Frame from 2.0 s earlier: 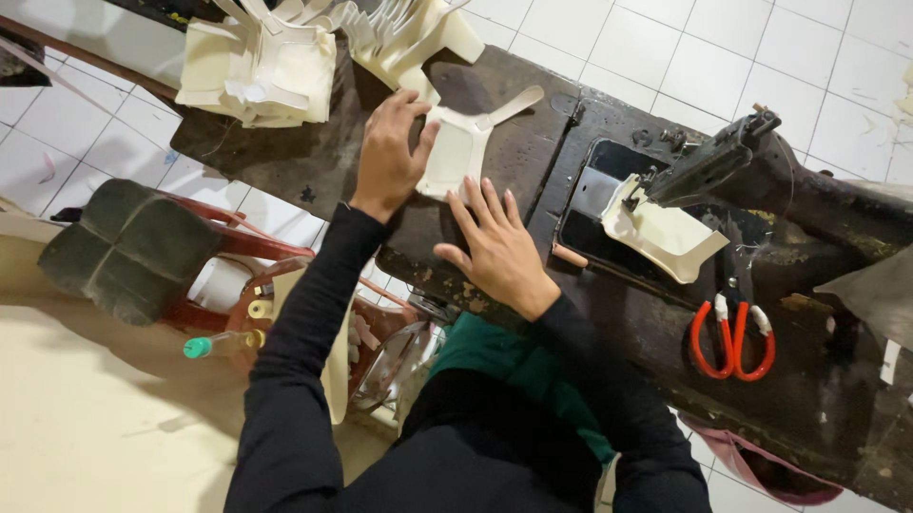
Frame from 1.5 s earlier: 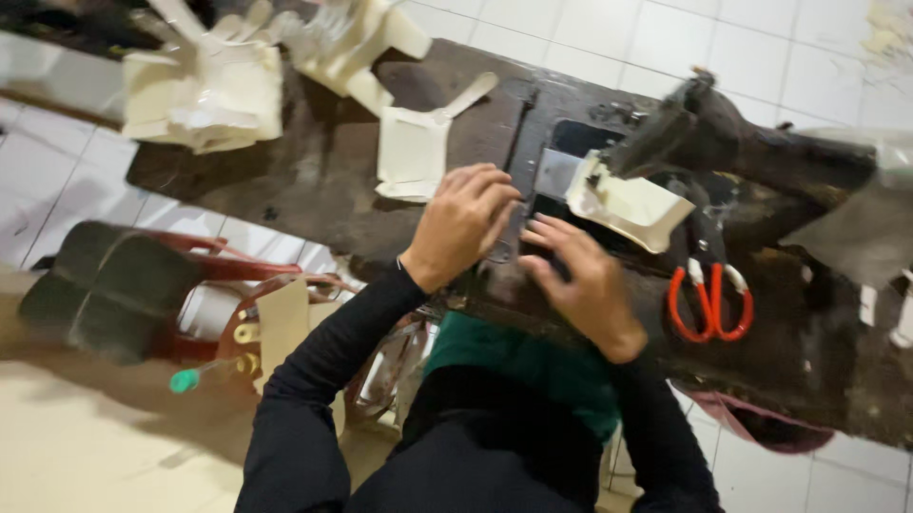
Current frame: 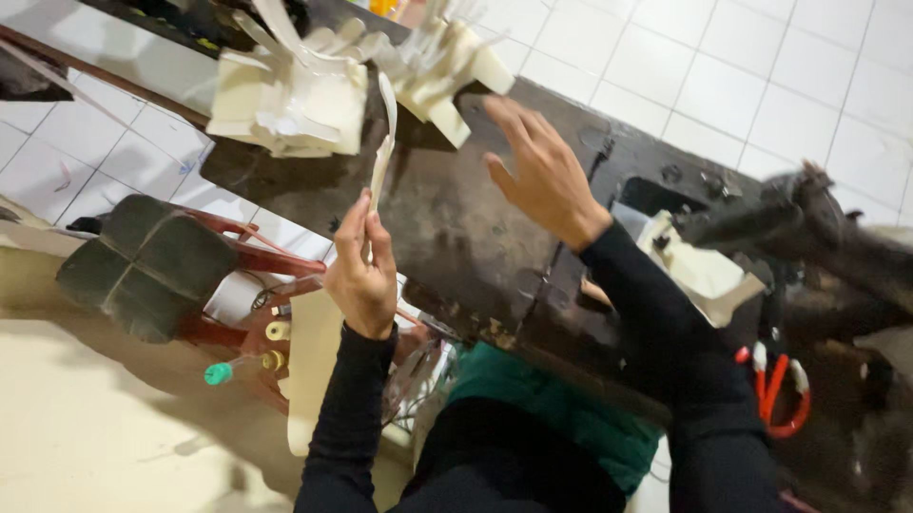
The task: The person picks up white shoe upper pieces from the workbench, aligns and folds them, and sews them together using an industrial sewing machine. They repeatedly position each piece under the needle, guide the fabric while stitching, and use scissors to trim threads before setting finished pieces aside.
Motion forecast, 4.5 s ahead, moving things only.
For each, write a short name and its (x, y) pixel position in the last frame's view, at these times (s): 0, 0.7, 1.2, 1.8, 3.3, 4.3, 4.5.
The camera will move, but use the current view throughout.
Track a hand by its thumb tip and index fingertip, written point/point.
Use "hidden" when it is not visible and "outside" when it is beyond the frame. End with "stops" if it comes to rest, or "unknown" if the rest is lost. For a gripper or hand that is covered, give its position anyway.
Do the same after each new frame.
white shoe upper piece with tab: (379, 171) (439, 169) (473, 175) (464, 176) stops
white shoe upper piece: (702, 274) (702, 274) (702, 274) (702, 274) (711, 285) (686, 285) (688, 282)
left hand: (374, 217)/(358, 200) (441, 186)/(429, 155) (535, 218)/(526, 188) (701, 315)/(706, 299) (791, 334)/(806, 312) (774, 337)/(798, 316) (774, 332)/(802, 310)
right hand: (490, 164)/(493, 101) (504, 48)/(478, 6) (616, 316)/(629, 268) (816, 399)/(833, 366) (789, 323)/(796, 307) (782, 278)/(777, 293) (787, 281)/(781, 290)

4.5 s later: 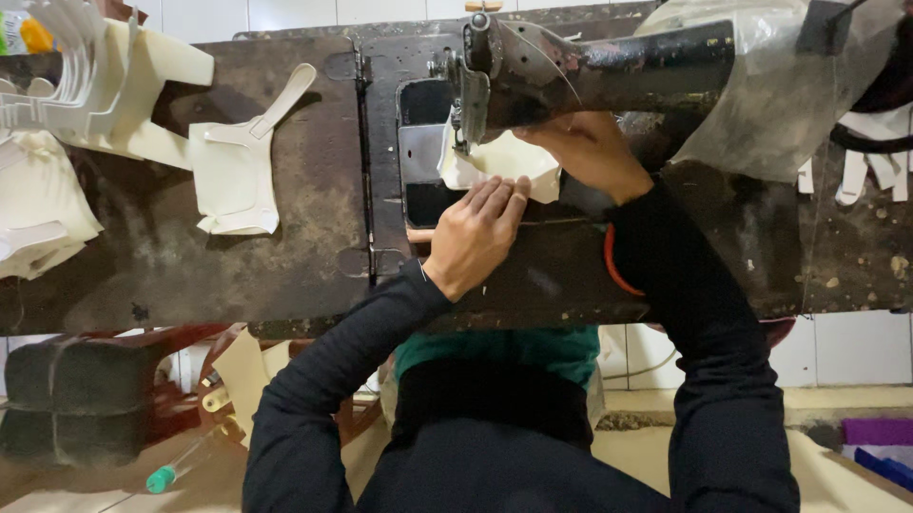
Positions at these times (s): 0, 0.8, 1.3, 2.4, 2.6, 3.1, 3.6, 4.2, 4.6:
white shoe upper piece: (502, 162) (515, 171) (503, 172) (507, 155) (509, 152) (526, 149) (531, 155) (503, 168) (442, 131)
left hand: (513, 213)/(522, 176) (485, 209)/(497, 186) (465, 210)/(475, 188) (479, 209)/(498, 182) (477, 201)/(494, 180) (457, 176)/(465, 171) (467, 183)/(454, 154) (463, 177)/(461, 146) (450, 192)/(443, 163)
right hand: (527, 137)/(532, 147) (526, 135)/(521, 128) (523, 233)/(528, 208) (534, 214)/(524, 192) (534, 213)/(520, 188) (515, 221)/(496, 199) (492, 235)/(475, 219) (513, 138)/(511, 137) (517, 140)/(513, 146)

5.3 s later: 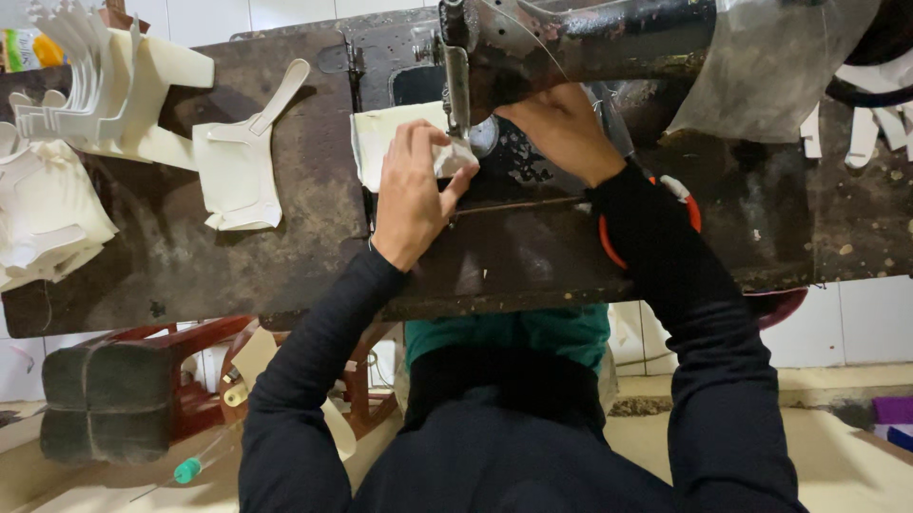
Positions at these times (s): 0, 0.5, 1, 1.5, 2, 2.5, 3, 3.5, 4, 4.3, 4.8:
white shoe upper piece: (385, 140) (395, 95) (405, 68) (403, 79) (380, 82) (377, 90) (383, 148) stops
narrow white tab strip: hidden hidden hidden hidden hidden hidden hidden hidden (893, 162) outside (717, 198)
left hand: (469, 168)/(442, 144) (455, 149)/(432, 125) (448, 142)/(431, 127) (372, 103)/(333, 64) (320, 105)/(282, 70) (312, 118)/(276, 73) (340, 213)/(299, 170) (588, 320)/(614, 307) (774, 255)/(791, 240) (792, 242)/(805, 227) (799, 259)/(813, 240)
right hand: (504, 111)/(500, 97) (562, 142)/(553, 106) outside (835, 50)/(849, 22) (436, 74)/(434, 56) (409, 52)/(388, 14) (442, 261)/(442, 216) (603, 329)/(623, 295) outside (887, 143)/(899, 135) outside

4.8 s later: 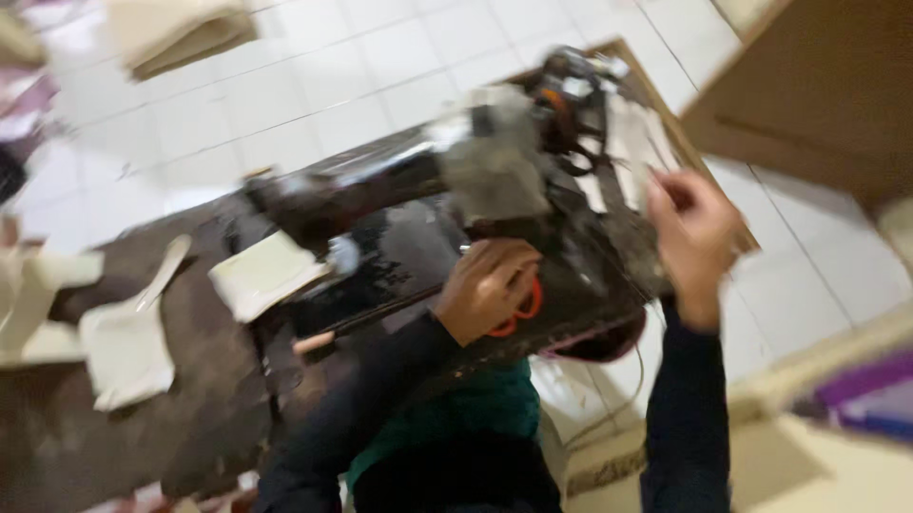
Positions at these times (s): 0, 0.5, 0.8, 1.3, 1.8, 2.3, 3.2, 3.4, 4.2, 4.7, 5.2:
white shoe upper piece: (267, 275) (267, 275) (267, 275) (267, 275) (267, 275) (267, 275) (267, 275) (267, 275) (267, 275) (233, 272) (276, 269)
narrow white tab strip: (480, 245) (316, 348) (193, 425) (235, 411) (208, 410) (213, 418) (284, 403) (307, 389) (333, 368) (310, 334) (286, 268)
left hand: (533, 271)/(532, 256) (266, 363)/(279, 327) (210, 385)/(226, 367) (256, 369)/(252, 375) (242, 381)/(237, 382) (247, 376)/(240, 375) (307, 369)/(294, 363) (323, 352)/(323, 341) (326, 344)/(340, 337) (218, 320)/(208, 315) (259, 307)/(252, 290)
right hand: (646, 192)/(651, 186) (284, 390)/(273, 376) (205, 403)/(188, 393) (253, 363)/(248, 355) (247, 324)/(248, 320) (241, 384)/(220, 363) outside outside (343, 351)/(348, 338) (328, 329)/(327, 317) (303, 261)/(311, 259)

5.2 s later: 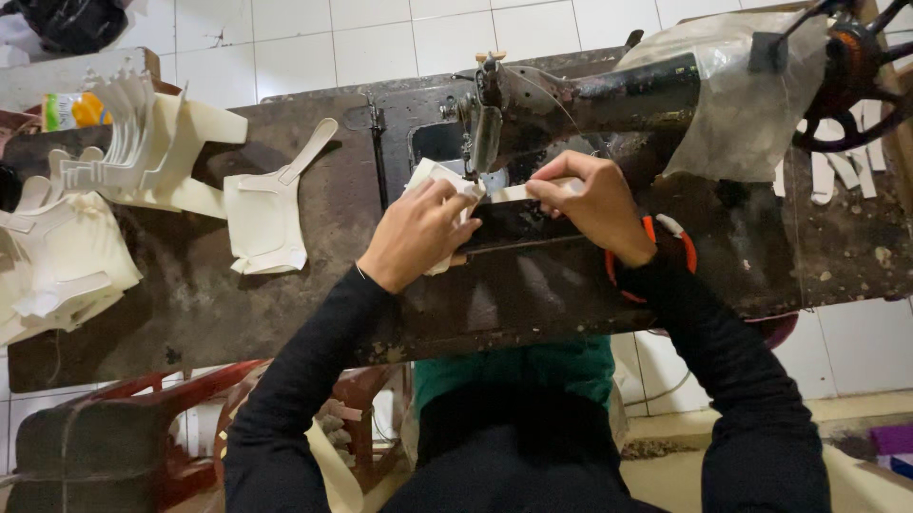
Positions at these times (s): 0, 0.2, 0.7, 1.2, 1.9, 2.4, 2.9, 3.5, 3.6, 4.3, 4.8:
white shoe upper piece: (434, 185) (421, 185) (421, 186) (419, 192) (420, 190) (415, 182) (418, 178) (417, 173) (416, 171) (515, 235) (512, 234)
narrow white tab strip: (525, 191) (511, 177) (512, 171) (520, 172) (524, 175) (506, 174) (509, 172) (511, 173) (510, 172) (484, 183) (486, 180)
left hand: (471, 225)/(468, 205) (475, 218)/(476, 197) (476, 213)/(475, 195) (480, 214)/(489, 183) (477, 227)/(477, 207) (468, 211)/(472, 188) (479, 199)/(481, 183) (478, 200)/(480, 185) (475, 200)/(477, 187) (478, 236)/(489, 199) (485, 220)/(489, 189)
right hand: (532, 186)/(535, 186) (514, 171)/(517, 171) (507, 168)/(512, 167) (762, 90)/(772, 78) (628, 157)/(632, 150) (527, 171)/(526, 158) (534, 183)/(519, 170) (537, 183)/(521, 168) (535, 181)/(522, 165) (539, 101)/(528, 58) (540, 143)/(530, 120)

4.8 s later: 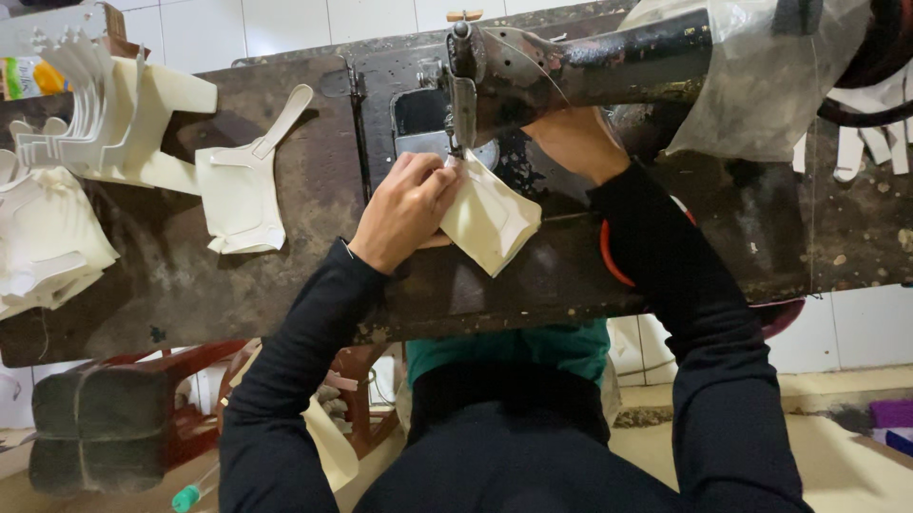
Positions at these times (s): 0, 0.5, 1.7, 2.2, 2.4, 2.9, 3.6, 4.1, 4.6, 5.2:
white shoe upper piece: (491, 217) (494, 213) (513, 169) (510, 165) (510, 164) (506, 164) (421, 98) (422, 83) (421, 67) (420, 48)
narrow white tab strip: (451, 164) hidden (449, 165) (460, 166) (459, 166) (457, 165) (461, 207) (467, 189) (467, 173) (464, 160)
left hand: (451, 207)/(452, 174) (454, 186)/(452, 174) (449, 170)/(438, 157) (446, 165)/(440, 158) (445, 165)/(439, 158) (442, 164)/(436, 157) (458, 191)/(447, 151) (464, 196)/(448, 142) (458, 189)/(454, 144) (457, 169)/(455, 136)
right hand: (518, 119)/(507, 92) (508, 118)/(499, 97) (509, 118)/(510, 89) (511, 124)/(508, 105) (511, 126)/(508, 111) (508, 127)/(505, 109) (495, 172)/(498, 165) (501, 190)/(485, 175) (502, 187)/(489, 174) (509, 130)/(505, 105)

